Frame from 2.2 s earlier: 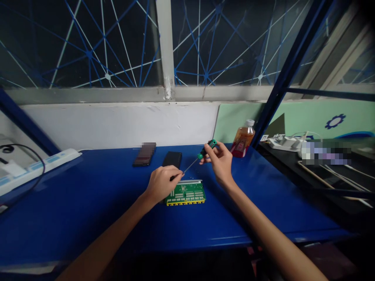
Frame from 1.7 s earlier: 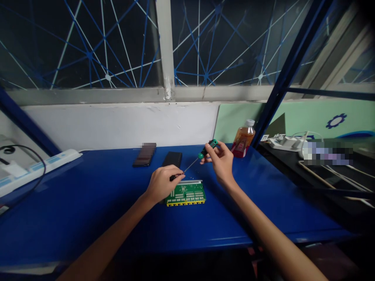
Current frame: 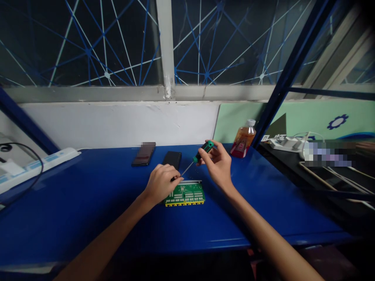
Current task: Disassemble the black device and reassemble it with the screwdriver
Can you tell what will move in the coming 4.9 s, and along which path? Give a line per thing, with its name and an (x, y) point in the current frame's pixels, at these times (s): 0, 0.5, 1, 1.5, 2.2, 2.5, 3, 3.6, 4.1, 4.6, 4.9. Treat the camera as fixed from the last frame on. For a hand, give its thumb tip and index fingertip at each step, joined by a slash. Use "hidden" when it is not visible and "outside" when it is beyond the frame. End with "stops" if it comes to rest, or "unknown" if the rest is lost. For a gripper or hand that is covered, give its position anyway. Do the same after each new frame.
green and black screwdriver: (201, 155) (202, 154) (197, 162) (190, 167) (186, 169) (190, 173) (190, 169) (200, 160) (204, 158) (203, 159) (200, 161)
left hand: (183, 177)/(179, 180) (186, 179)/(184, 179) (191, 187)/(192, 185) (190, 193)/(188, 193) (188, 194)/(186, 192) (187, 194)/(186, 191) (186, 195)/(185, 193) (187, 189)/(186, 188) (187, 187)/(187, 189) (188, 186)/(187, 188) (183, 199)/(186, 183)
right hand: (201, 151)/(205, 143) (201, 152)/(205, 141) (193, 162)/(195, 145) (186, 170)/(187, 152) (185, 176)/(185, 153) (182, 179)/(183, 155) (186, 175)/(185, 153) (197, 160)/(201, 143) (203, 156)/(207, 140) (199, 159)/(207, 141) (196, 161)/(202, 144)

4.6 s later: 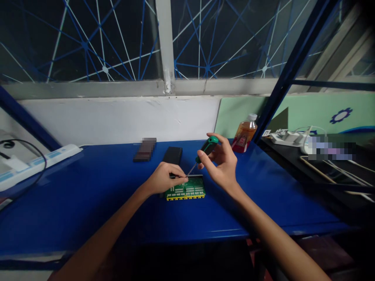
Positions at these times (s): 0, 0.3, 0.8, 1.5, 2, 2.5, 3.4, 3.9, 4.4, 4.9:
green and black screwdriver: (203, 152) (201, 155) (199, 157) (193, 163) (193, 163) (192, 165) stops
left hand: (189, 180)/(188, 182) (184, 192)/(187, 177) (183, 202)/(187, 181) (183, 202)/(188, 182) (184, 200)/(189, 183) (184, 201)/(187, 182) (187, 198)/(186, 183) (190, 184)/(188, 185) stops
right hand: (200, 152)/(208, 135) (196, 155)/(203, 138) (194, 159)/(199, 143) (188, 169)/(190, 148) (189, 169)/(191, 149) (188, 173)/(189, 151) (189, 174)/(188, 148) stops

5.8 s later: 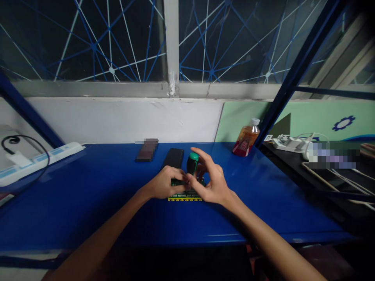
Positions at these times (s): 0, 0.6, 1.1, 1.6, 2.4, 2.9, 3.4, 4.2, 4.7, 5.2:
green and black screwdriver: (192, 166) (195, 171) (190, 166) (190, 168) (192, 168) (192, 167) (191, 167) (193, 168) (218, 148) (216, 148)
left hand: (191, 188)/(189, 190) (192, 189)/(188, 190) (192, 189)/(189, 187) (191, 185)/(188, 189) (192, 187)/(188, 189) (192, 190)/(189, 187) (191, 187)/(187, 191) (193, 188)/(190, 192) (195, 208)/(199, 184) (195, 203)/(199, 184)
right hand: (191, 177)/(192, 149) (188, 178)/(193, 150) (189, 177)/(193, 150) (188, 178)/(193, 150) (190, 177)/(192, 150) (191, 176)/(193, 150) (191, 177)/(193, 151) (190, 177)/(192, 151) (215, 147)/(221, 134) (213, 147)/(220, 136)

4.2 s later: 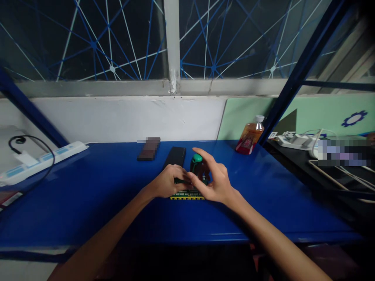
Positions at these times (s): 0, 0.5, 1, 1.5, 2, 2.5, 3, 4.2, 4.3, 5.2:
green and black screwdriver: (195, 167) (220, 146) (219, 146) (218, 146) (212, 149) (213, 148) (214, 148) (214, 148) (213, 149) (210, 156)
left hand: (196, 187)/(193, 191) (198, 207)/(202, 183) (198, 202)/(202, 183) (200, 200)/(201, 183) (195, 179)/(194, 179) (195, 178)/(194, 180) (194, 177)/(194, 179) (200, 195)/(200, 182) (201, 197)/(201, 182) (202, 201)/(202, 184)
right hand: (192, 176)/(194, 149) (218, 145)/(224, 132) (216, 145)/(223, 134) (214, 147)/(221, 134) (211, 145)/(217, 135) (211, 145)/(218, 133) (211, 146)/(218, 134) (211, 150)/(216, 133) (209, 152)/(213, 134) (205, 158)/(208, 140)

